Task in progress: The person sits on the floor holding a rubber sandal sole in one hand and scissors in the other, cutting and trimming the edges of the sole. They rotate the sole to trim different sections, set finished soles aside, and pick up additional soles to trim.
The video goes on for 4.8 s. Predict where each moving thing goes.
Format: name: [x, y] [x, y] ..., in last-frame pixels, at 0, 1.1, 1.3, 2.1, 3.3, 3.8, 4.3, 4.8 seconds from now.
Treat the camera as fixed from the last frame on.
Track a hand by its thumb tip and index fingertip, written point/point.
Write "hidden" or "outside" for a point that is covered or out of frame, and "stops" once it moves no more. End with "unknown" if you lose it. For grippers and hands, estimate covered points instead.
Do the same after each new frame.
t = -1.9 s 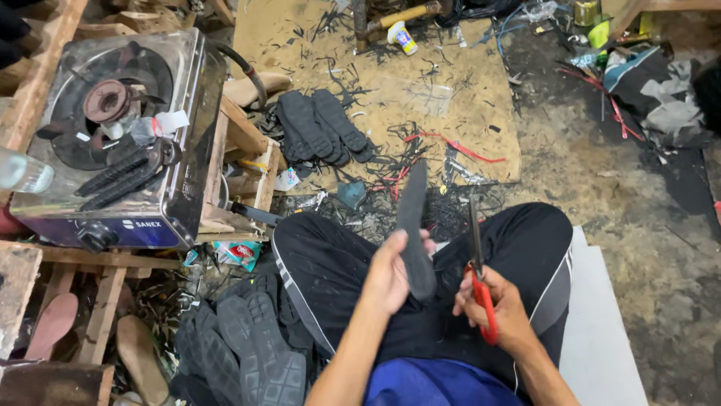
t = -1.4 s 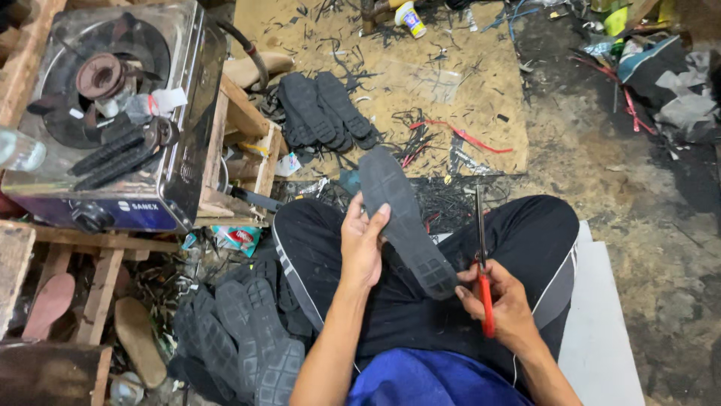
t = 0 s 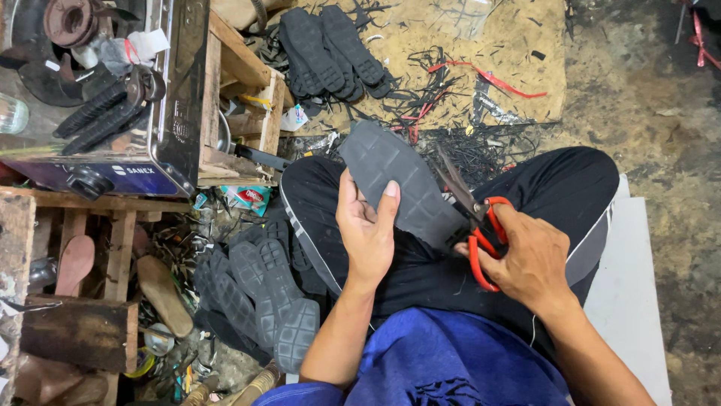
red-handled scissors: [475, 214] [463, 213] [464, 210] [474, 206] [479, 210] [499, 199] [471, 216] [441, 200]
black rubber sandal sole: [400, 188] [404, 206] [411, 211] [394, 222] [373, 241] [374, 220] [337, 176] [347, 198]
left hand: [392, 187]/[373, 158] [402, 204]/[390, 169] [408, 209]/[396, 174] [394, 213]/[389, 174] [373, 238]/[388, 194] [381, 201]/[377, 181] [357, 182]/[331, 159] [390, 197]/[366, 184]
right hand: [457, 249]/[490, 212] [445, 251]/[478, 213] [453, 242]/[480, 215] [463, 240]/[484, 205] [479, 248]/[503, 205] [491, 238]/[515, 208] [456, 245]/[473, 218] [421, 241]/[457, 194]

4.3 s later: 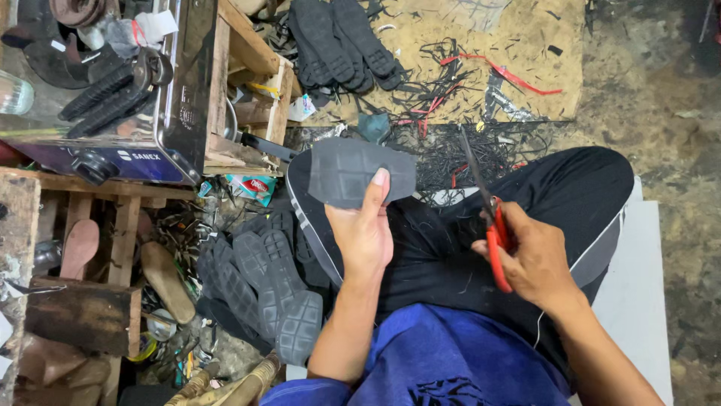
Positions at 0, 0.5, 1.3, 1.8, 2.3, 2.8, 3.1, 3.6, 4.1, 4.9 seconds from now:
red-handled scissors: [491, 217] [464, 200] [466, 216] stops
black rubber sandal sole: [360, 173] [369, 195] [361, 176] [369, 180] [361, 180] [362, 177] [368, 177] [371, 171] [386, 177] [396, 180]
left hand: [381, 180]/[354, 155] [413, 196]/[389, 182] [406, 200]/[371, 147] [415, 213]/[383, 155] [395, 199]/[374, 168] [409, 214]/[385, 179] [397, 201]/[388, 177] [395, 199]/[381, 164] [407, 205]/[382, 162] [413, 205]/[391, 174]
right hand: [475, 245]/[493, 219] [441, 240]/[481, 195] [453, 254]/[491, 227] [453, 252]/[489, 223] [449, 258]/[483, 219] [447, 254]/[478, 218] [445, 256]/[473, 214] [446, 257]/[473, 219] [449, 251]/[475, 215] [447, 252]/[481, 224]

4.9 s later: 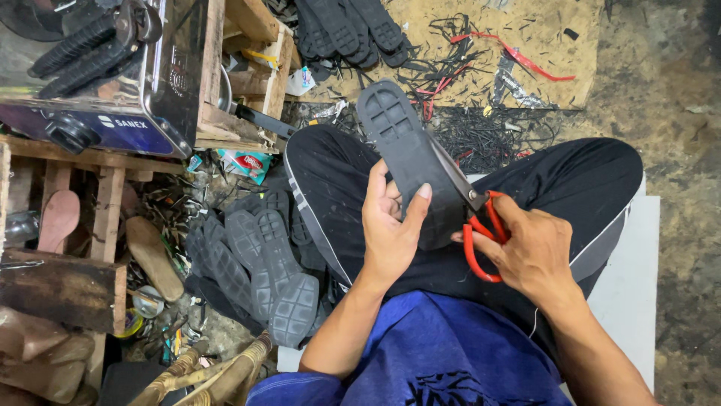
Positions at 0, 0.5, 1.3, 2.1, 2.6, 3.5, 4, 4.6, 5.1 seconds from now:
red-handled scissors: [475, 202] [477, 200] [501, 216] [493, 217] [480, 218] [553, 186] [553, 162] [553, 150] [536, 162]
black rubber sandal sole: [411, 161] [418, 166] [421, 198] [437, 216] [431, 207] [257, 269] stops
black rubber sandal sole: [335, 21] [335, 21] [335, 21] [335, 21] [335, 21] [335, 21] [335, 21] outside [351, 2]
left hand: [428, 188]/[405, 155] [437, 197]/[414, 163] [385, 175]/[400, 151] [428, 191]/[423, 165] [426, 190]/[425, 164] [221, 234]/[177, 219] outside [360, 4]/outside outside
right hand: [456, 238]/[493, 212] [461, 234]/[493, 209] [473, 242]/[485, 231] [468, 239]/[480, 232] [461, 241]/[474, 234] [531, 200]/[534, 194] [530, 180]/[541, 175] [532, 165]/[536, 165] [519, 176]/[531, 175]

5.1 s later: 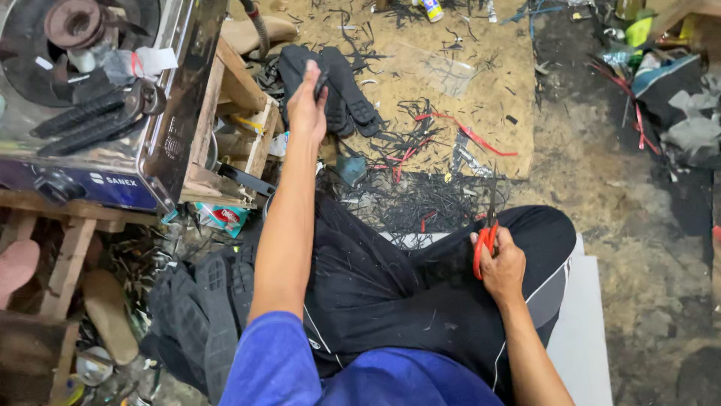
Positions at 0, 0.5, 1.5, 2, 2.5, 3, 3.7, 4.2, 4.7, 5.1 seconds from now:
red-handled scissors: [489, 223] [461, 231] [451, 286] [448, 283] [440, 279] [446, 281] [427, 281] stops
black rubber sandal sole: [317, 86] [420, 246] [360, 207] [358, 211] [362, 222] [353, 226] [350, 241] [353, 248] [358, 253] [365, 259]
left hand: [312, 62]/[315, 55] [425, 260]/[423, 230] [370, 234]/[347, 193] [363, 232]/[342, 196] [372, 245]/[351, 210] [363, 243]/[344, 214] [360, 246]/[350, 229] [363, 251]/[354, 237] [365, 256]/[356, 237] [367, 259]/[363, 239]
right hand: [475, 235]/[486, 234] [459, 252]/[474, 243] [437, 321]/[469, 287] [440, 313]/[468, 287] [438, 310]/[462, 284] [441, 316]/[465, 283] [424, 315]/[447, 287] [414, 313]/[442, 287] [413, 319]/[442, 288] [417, 319]/[442, 285]

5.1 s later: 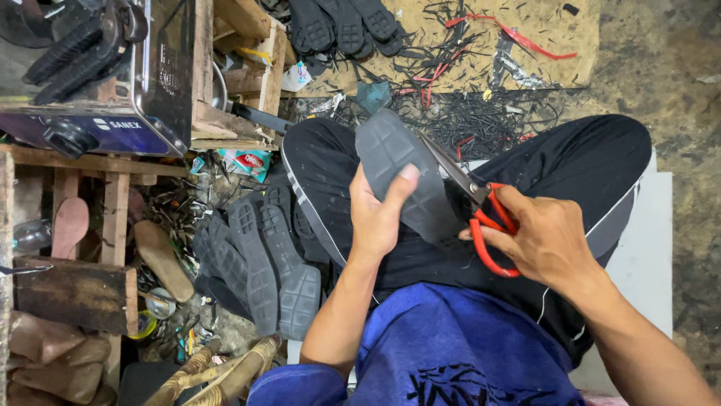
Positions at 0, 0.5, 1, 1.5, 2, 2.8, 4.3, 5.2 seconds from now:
red-handled scissors: [478, 195] [475, 194] [472, 189] [478, 191] [494, 199] [494, 210] [476, 195] [471, 195]
black rubber sandal sole: [406, 175] [409, 178] [415, 184] [411, 200] [396, 219] [388, 226] [417, 181] [357, 157]
left hand: [408, 171]/[403, 151] [410, 164]/[401, 134] [419, 177]/[409, 143] [420, 189]/[418, 152] [411, 212]/[425, 163] [403, 229]/[423, 186] [419, 160]/[420, 142] [405, 166]/[377, 145]
right hand: [468, 235]/[496, 198] [461, 235]/[493, 186] [455, 231]/[488, 183] [464, 232]/[494, 193] [493, 245]/[519, 193] [497, 256]/[518, 211] [463, 231]/[488, 212] [449, 234]/[482, 188]

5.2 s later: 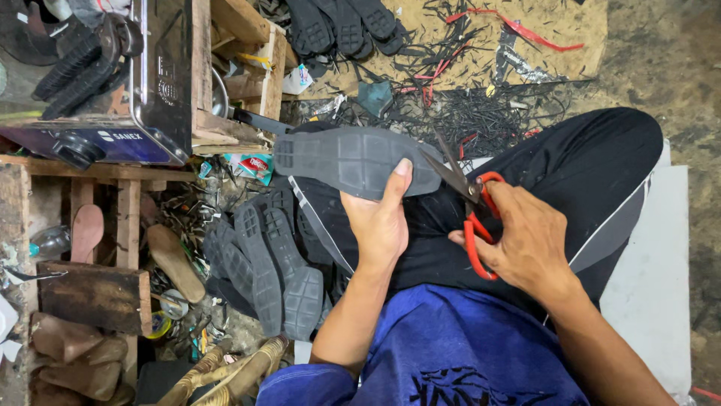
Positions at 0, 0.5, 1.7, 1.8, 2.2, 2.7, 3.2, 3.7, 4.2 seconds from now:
red-handled scissors: [473, 195] [472, 196] [468, 202] [470, 205] [511, 174] [516, 196] [478, 241] [468, 303] [458, 324]
black rubber sandal sole: [356, 160] [362, 160] [371, 155] [372, 155] [406, 167] [405, 191] [394, 222] [394, 300] [368, 332]
left hand: [404, 168]/[376, 147] [409, 172]/[390, 151] [412, 180]/[383, 147] [411, 180]/[384, 147] [432, 190]/[410, 150] [367, 172]/[368, 143] [368, 201]/[356, 175] [371, 280]/[366, 256] [340, 317]/[332, 296]
right hand: [451, 235]/[485, 188] [452, 240]/[487, 194] [454, 239]/[483, 205] [464, 239]/[480, 217] [465, 221]/[478, 192] [474, 242]/[488, 220] [465, 284]/[486, 249] [451, 341]/[487, 310] [449, 367]/[477, 333]

